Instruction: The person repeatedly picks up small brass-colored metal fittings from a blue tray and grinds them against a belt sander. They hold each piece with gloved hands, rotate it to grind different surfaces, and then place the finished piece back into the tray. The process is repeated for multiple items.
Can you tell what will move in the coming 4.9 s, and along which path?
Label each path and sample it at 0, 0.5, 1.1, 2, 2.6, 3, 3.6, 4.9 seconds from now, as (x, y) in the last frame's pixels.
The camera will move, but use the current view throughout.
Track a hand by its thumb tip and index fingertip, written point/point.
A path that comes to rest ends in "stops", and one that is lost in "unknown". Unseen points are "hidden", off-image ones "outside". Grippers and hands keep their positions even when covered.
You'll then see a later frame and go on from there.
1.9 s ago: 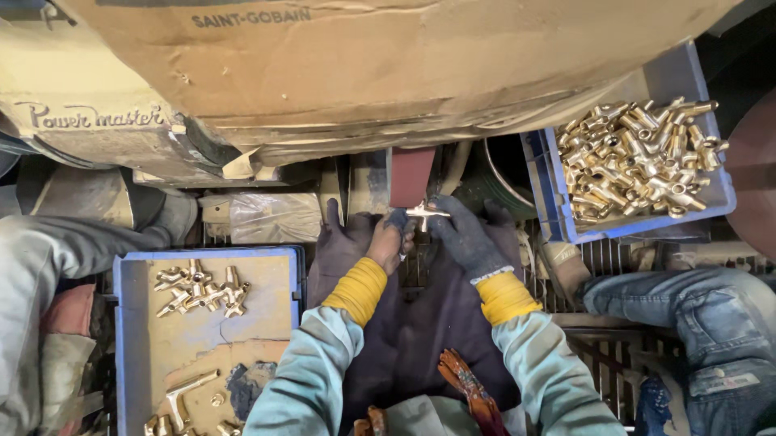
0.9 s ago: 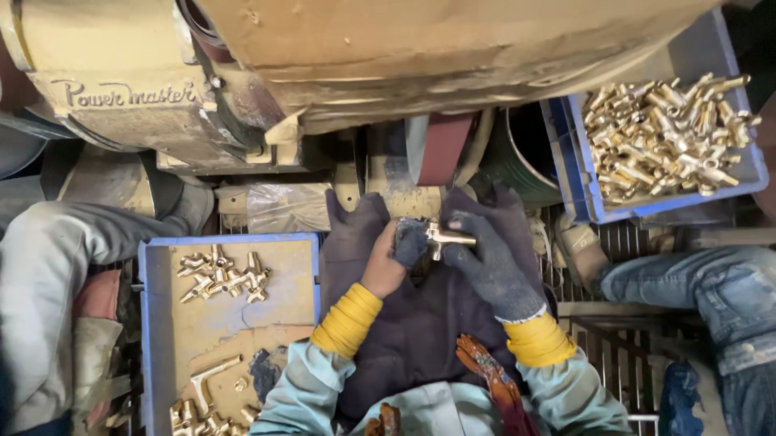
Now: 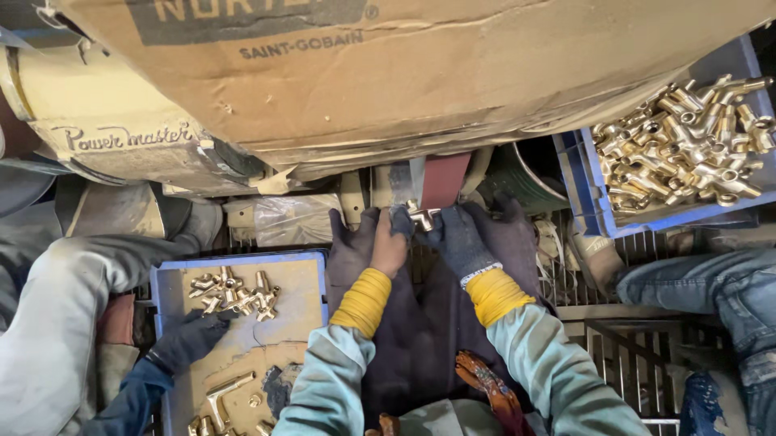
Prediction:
brass cross-shaped fitting: (422, 216) (430, 226) (426, 223) (424, 218) (445, 240) (472, 323) (449, 230) (472, 259)
left hand: (400, 230)/(398, 204) (407, 240)/(411, 219) (401, 229)/(399, 214) (402, 224)/(396, 207) (423, 239)/(415, 226) (431, 289)/(423, 266) (413, 222)/(420, 216) (433, 275)/(436, 244)
right hand: (444, 206)/(438, 218) (440, 231)/(440, 225) (435, 233)/(435, 213) (470, 205)/(460, 205) (470, 220)/(453, 238) (463, 305)/(451, 272) (463, 232)/(466, 210) (505, 234)/(473, 220)

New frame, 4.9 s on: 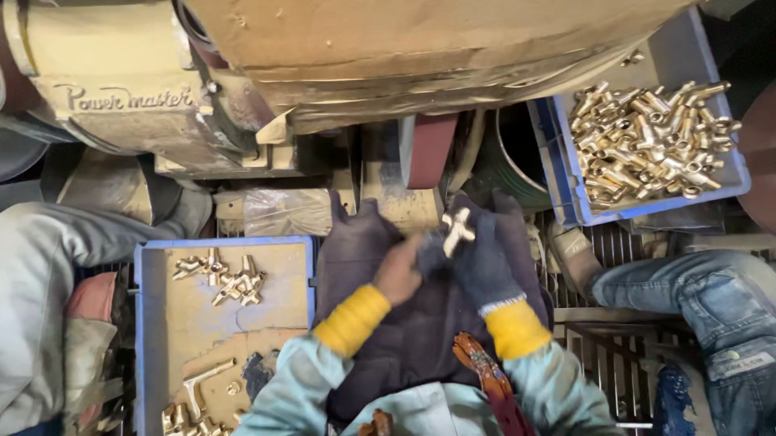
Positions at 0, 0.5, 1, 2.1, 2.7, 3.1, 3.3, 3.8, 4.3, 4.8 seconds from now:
brass cross-shaped fitting: (457, 230) (448, 253) (436, 196) (418, 228) (257, 276) (277, 302) stops
brass cross-shaped fitting: hidden hidden hidden hidden hidden hidden hidden (237, 349) (463, 285) (451, 292)
left hand: (419, 255)/(423, 224) (425, 250)/(424, 233) (407, 207)/(411, 201) (404, 216)/(413, 211) (271, 276)/(255, 279) (205, 365)/(189, 379) (181, 394)/(162, 402) (253, 347)/(219, 349) (436, 301)/(436, 268) (447, 312)/(441, 290)
right hand: (489, 213)/(460, 201) (464, 264)/(455, 240) (445, 197)/(444, 188) (439, 228)/(428, 229) (431, 229)/(430, 211) (428, 217)/(427, 200) (430, 216)/(431, 199) (419, 230)/(416, 227) (397, 261)/(395, 269) (469, 293)/(457, 276)

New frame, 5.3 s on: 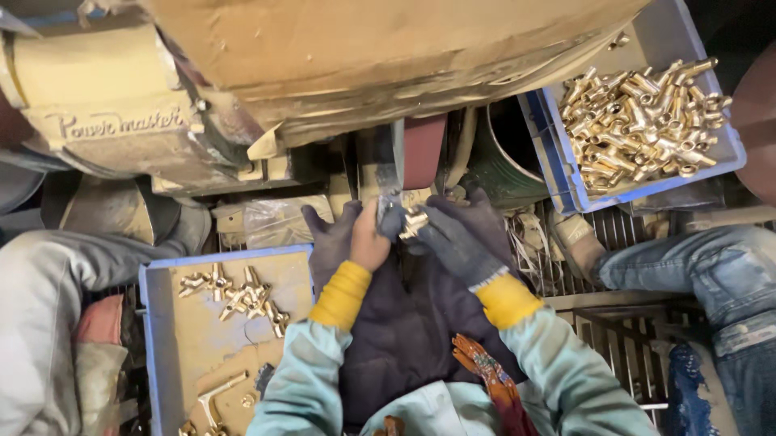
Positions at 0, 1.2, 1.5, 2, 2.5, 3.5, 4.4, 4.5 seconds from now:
brass cross-shaped fitting: (413, 224) (416, 209) (440, 240) (435, 208) (421, 206) (453, 250) (417, 205) (418, 204)
left hand: (395, 212)/(391, 200) (392, 193)/(395, 192) (413, 257)/(406, 244) (409, 221)/(416, 203) (408, 210)/(411, 206) (419, 258)/(420, 242) (397, 202)/(402, 205) (395, 197)/(401, 202)
right hand: (434, 217)/(430, 196) (430, 205)/(420, 203) (447, 253)/(439, 232) (448, 207)/(452, 182) (429, 184)/(426, 174) (463, 257)/(476, 224) (433, 196)/(431, 191) (435, 192)/(430, 196)

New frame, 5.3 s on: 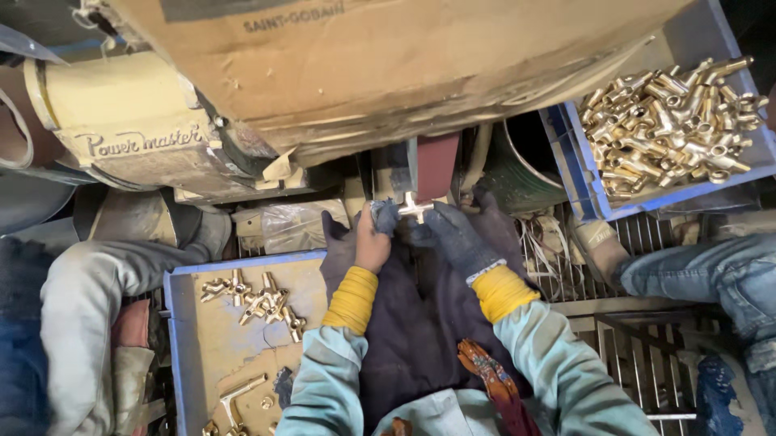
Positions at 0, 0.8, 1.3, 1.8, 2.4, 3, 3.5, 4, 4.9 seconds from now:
brass cross-shaped fitting: (413, 210) (426, 217) (410, 208) (428, 220) (457, 263) (439, 207) (428, 219) (437, 250) (420, 215)
left hand: (389, 215)/(384, 204) (399, 228)/(396, 221) (388, 214)/(384, 203) (401, 221)/(402, 218) (429, 253)/(438, 240) (417, 218)/(421, 210) (417, 209)/(422, 215) (413, 256)/(413, 240) (401, 231)/(386, 206)
right hand: (427, 214)/(415, 213) (462, 209)/(451, 213) (425, 213)/(414, 212) (455, 218)/(440, 218) (465, 279)/(471, 249) (447, 211)/(442, 196) (433, 208)/(441, 203) (451, 255)/(443, 236) (429, 204)/(424, 196)

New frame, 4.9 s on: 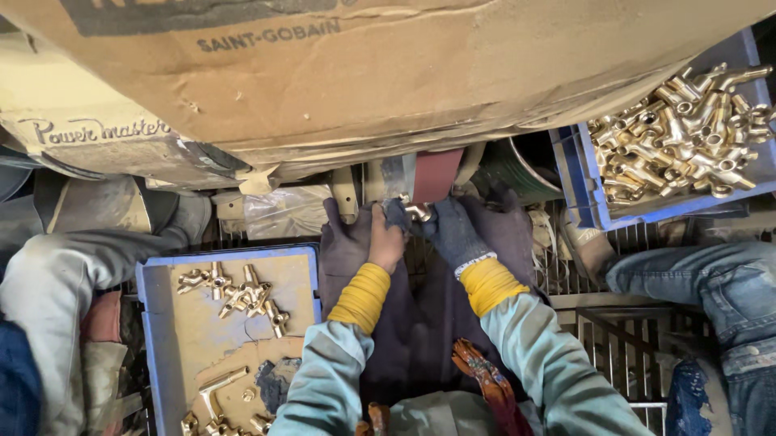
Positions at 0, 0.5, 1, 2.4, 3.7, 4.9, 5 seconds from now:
brass cross-shaped fitting: (418, 212) (420, 220) (422, 214) (453, 249) (439, 206) (470, 312) (472, 302)
left hand: (398, 227)/(383, 200) (390, 226)/(391, 205) (392, 229)/(391, 206) (430, 270)/(423, 253) (404, 217)/(407, 198) (434, 279)/(440, 258) (437, 273)/(438, 252)
right hand: (430, 203)/(425, 194) (452, 212)/(438, 208) (434, 203)/(421, 201) (457, 246)/(460, 220) (452, 206)/(454, 188) (472, 283)/(453, 259) (481, 282)/(466, 257)

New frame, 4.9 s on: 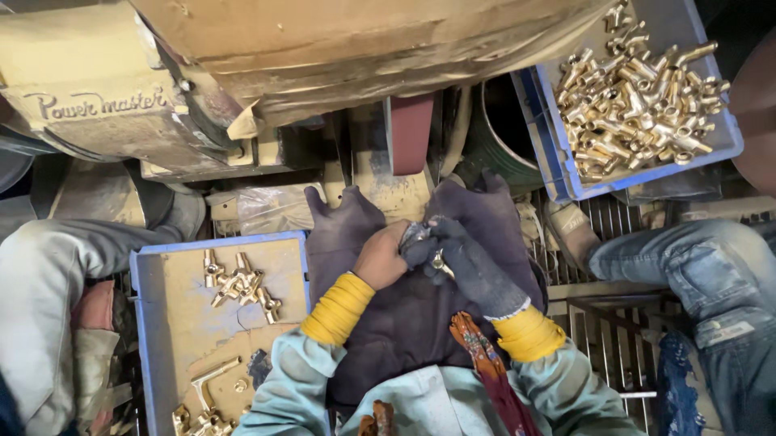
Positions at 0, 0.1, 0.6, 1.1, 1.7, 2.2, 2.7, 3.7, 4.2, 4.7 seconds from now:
brass cross-shaped fitting: (440, 262) (441, 252) (424, 181) (411, 184) (404, 214) (259, 265) (266, 288) stops
brass cross-shaped fitting: hidden hidden hidden hidden hidden hidden (191, 420) (424, 255) (419, 228) (406, 191)
left hand: (412, 251)/(418, 231) (415, 245)/(415, 225) (393, 200)/(398, 187) (396, 196)/(399, 189) (392, 219)/(388, 202) (272, 271)/(251, 269) (206, 413)/(186, 429) (421, 259)/(416, 225) (403, 225)/(399, 212) (389, 174)/(385, 154)
right hand: (446, 246)/(428, 227) (454, 246)/(441, 225) (432, 185)/(429, 166) (427, 164)/(423, 172) (407, 221)/(401, 216) (380, 236)/(375, 218) (385, 225)/(384, 209) (404, 275)/(401, 251) (430, 235)/(428, 212) (416, 186)/(405, 179)

